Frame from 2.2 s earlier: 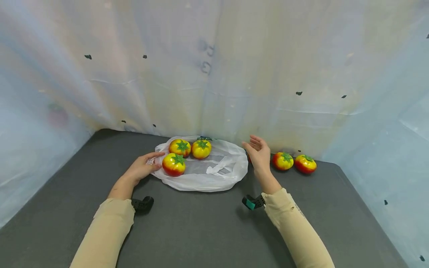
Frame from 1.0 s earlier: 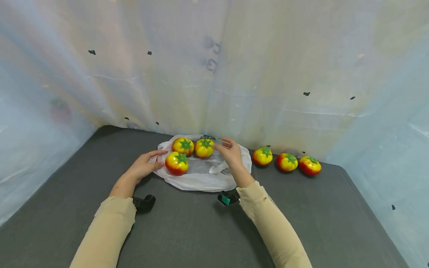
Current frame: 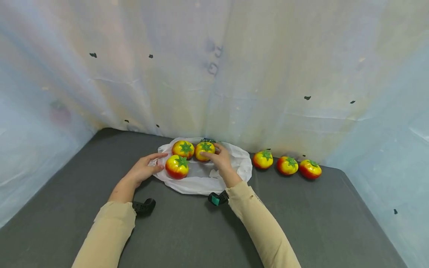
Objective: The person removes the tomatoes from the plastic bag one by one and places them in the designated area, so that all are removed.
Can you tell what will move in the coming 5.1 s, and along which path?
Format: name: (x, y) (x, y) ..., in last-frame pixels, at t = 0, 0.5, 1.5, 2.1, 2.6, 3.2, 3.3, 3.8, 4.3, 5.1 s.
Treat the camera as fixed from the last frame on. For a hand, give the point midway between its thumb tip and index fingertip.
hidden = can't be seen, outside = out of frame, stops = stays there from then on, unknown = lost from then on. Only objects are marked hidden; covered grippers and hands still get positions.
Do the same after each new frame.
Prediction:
yellow-red toy tomato: (205, 151) (205, 152) (214, 154) (229, 156) (240, 157) (254, 161) (255, 162) (263, 166) (265, 174) (266, 180)
right hand: (204, 147) (203, 149) (212, 152) (227, 153) (238, 155) (252, 158) (254, 158) (261, 164) (265, 170) (264, 176)

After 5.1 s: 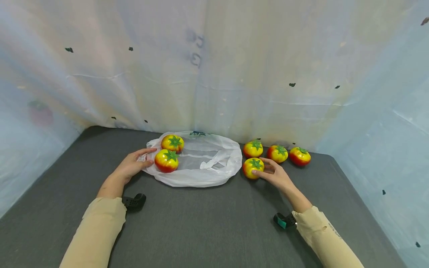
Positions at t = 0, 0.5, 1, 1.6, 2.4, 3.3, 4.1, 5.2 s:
right hand: (254, 165) (255, 164) (260, 160) (263, 153) (250, 145) (222, 146) (203, 149) (179, 153)

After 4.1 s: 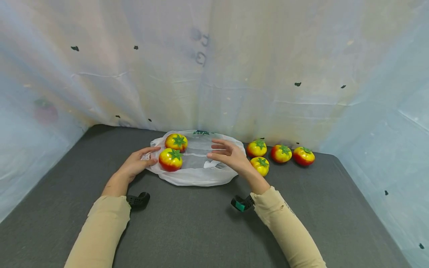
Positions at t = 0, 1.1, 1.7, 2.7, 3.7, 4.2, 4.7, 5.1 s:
yellow-red toy tomato: (170, 159) (170, 159) (171, 159) (173, 160) (192, 162) (205, 161) (215, 161) (223, 160)
right hand: (208, 148) (184, 152) (173, 156) (170, 157) (189, 159) (202, 158) (212, 158) (220, 157)

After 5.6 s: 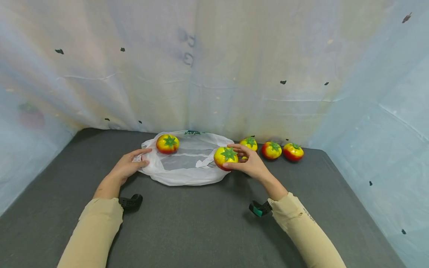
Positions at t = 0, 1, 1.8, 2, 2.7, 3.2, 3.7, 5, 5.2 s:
yellow-red toy tomato: (226, 158) (245, 152) (260, 152) (265, 153) (273, 158) (274, 162) (273, 166) stops
right hand: (224, 155) (244, 150) (259, 149) (263, 149) (273, 156) (274, 159) (273, 163) (275, 160) (276, 156)

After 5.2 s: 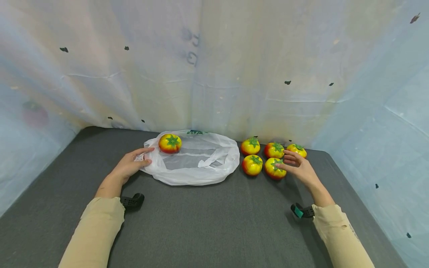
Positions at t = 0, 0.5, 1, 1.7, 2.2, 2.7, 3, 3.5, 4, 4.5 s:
right hand: (279, 157) (279, 151) (272, 147) (259, 144) (248, 142) (235, 142) (229, 142) (215, 143) (198, 141) (185, 139)

